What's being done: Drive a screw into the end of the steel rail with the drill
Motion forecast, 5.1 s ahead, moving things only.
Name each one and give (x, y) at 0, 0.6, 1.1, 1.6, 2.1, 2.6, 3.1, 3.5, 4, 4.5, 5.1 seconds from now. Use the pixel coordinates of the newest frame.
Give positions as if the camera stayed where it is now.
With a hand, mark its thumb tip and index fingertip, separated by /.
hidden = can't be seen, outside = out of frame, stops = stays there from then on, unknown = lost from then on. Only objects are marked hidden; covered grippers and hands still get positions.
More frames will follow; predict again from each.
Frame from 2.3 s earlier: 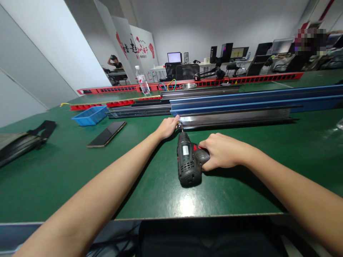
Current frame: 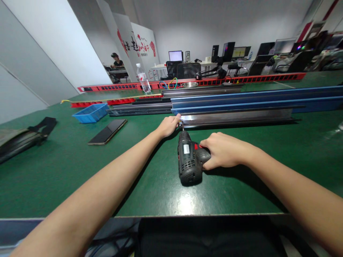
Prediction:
right hand: (206, 166)/(208, 159) (205, 166)/(209, 158) (206, 166)/(210, 159) (206, 166)/(209, 158) (204, 166)/(184, 142) (204, 164)/(187, 145) (200, 142)/(210, 150) (191, 142)/(207, 152) (205, 134)/(211, 150) (196, 144)/(199, 149) (197, 146)/(199, 149)

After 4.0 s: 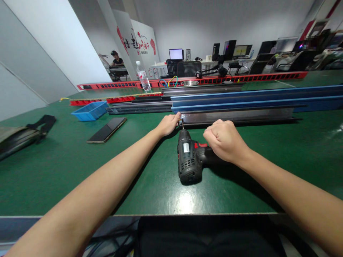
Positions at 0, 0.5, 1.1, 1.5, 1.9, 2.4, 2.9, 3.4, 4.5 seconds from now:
right hand: (205, 132)/(211, 149) (196, 143)/(199, 148) (197, 145)/(199, 148) (194, 163)/(190, 142) (186, 185)/(181, 142) (185, 185)/(181, 142) (185, 185)/(184, 144) stops

